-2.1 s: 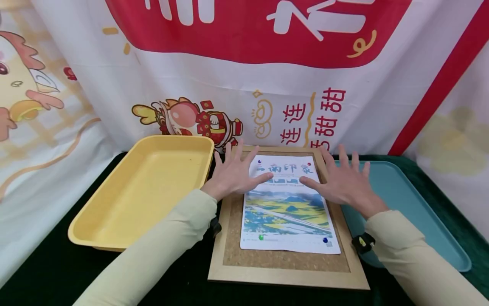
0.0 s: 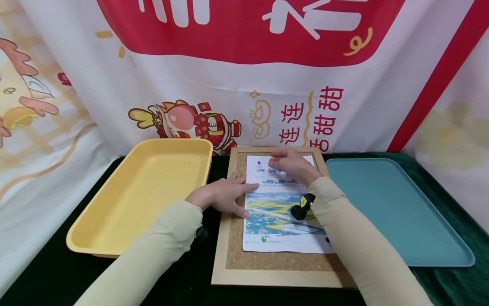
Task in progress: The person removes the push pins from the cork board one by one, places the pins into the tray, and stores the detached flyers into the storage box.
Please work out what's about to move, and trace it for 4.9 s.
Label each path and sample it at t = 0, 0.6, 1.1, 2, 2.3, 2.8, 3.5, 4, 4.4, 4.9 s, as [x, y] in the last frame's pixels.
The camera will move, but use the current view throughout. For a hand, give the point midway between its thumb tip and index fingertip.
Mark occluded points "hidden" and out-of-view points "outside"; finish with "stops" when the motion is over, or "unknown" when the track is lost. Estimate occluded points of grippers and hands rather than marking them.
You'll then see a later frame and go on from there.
purple push pin: [259, 162] [259, 162] [259, 162] [259, 162] hidden hidden hidden [267, 155] hidden hidden
right hand: [265, 159] [263, 162] [258, 163] [255, 163] [256, 163] [256, 164] [258, 162] [263, 153] [272, 149] [289, 150]

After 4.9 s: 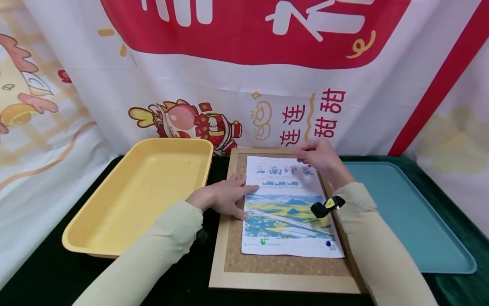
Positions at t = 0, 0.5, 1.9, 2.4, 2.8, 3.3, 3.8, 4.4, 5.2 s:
right hand: [290, 152] [297, 154] [330, 158] [335, 164] [336, 166] [337, 167] [339, 166] [338, 165] [334, 159]

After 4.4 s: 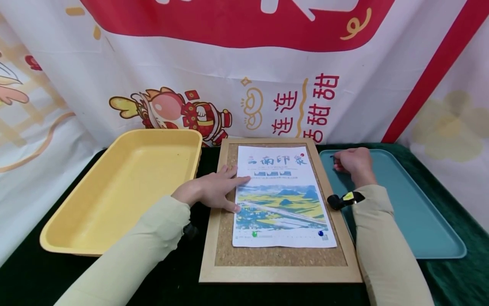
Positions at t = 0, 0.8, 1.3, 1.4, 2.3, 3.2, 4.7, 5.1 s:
right hand: [331, 154] [328, 148] [309, 145] [307, 146] [300, 153] [298, 154] [303, 153] [306, 150]

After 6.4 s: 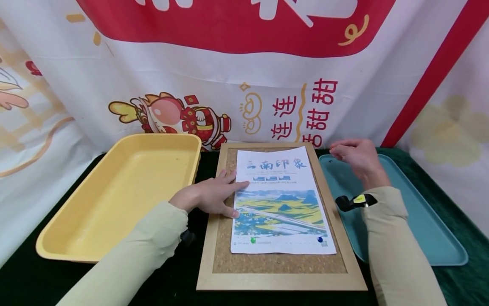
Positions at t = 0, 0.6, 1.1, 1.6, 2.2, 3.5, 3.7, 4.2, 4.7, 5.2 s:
red push pin: [331, 153] [339, 159] [338, 163] [337, 163] [337, 164] hidden hidden hidden [336, 165] [336, 165]
right hand: [327, 144] [335, 154] [336, 162] [335, 161] [336, 161] [313, 151] [302, 154] [276, 175] [267, 190] [265, 199]

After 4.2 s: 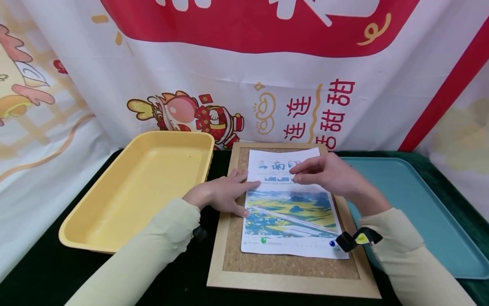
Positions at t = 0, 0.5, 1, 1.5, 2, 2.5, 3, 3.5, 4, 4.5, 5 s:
right hand: [288, 176] [278, 190] [276, 199] [272, 205] [262, 223] [260, 234] [260, 240] [259, 242] [260, 241] [261, 235] [259, 227]

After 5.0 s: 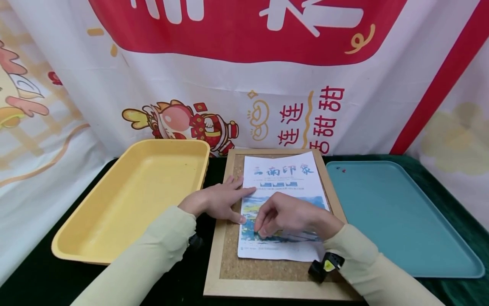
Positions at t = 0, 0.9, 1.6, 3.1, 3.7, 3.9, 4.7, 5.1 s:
green push pin: hidden [278, 195] [291, 183] [312, 160] [327, 156] [334, 156] [348, 166] [349, 170]
right hand: [255, 232] [275, 195] [287, 183] [307, 160] [322, 154] [329, 152] [345, 163] [347, 167]

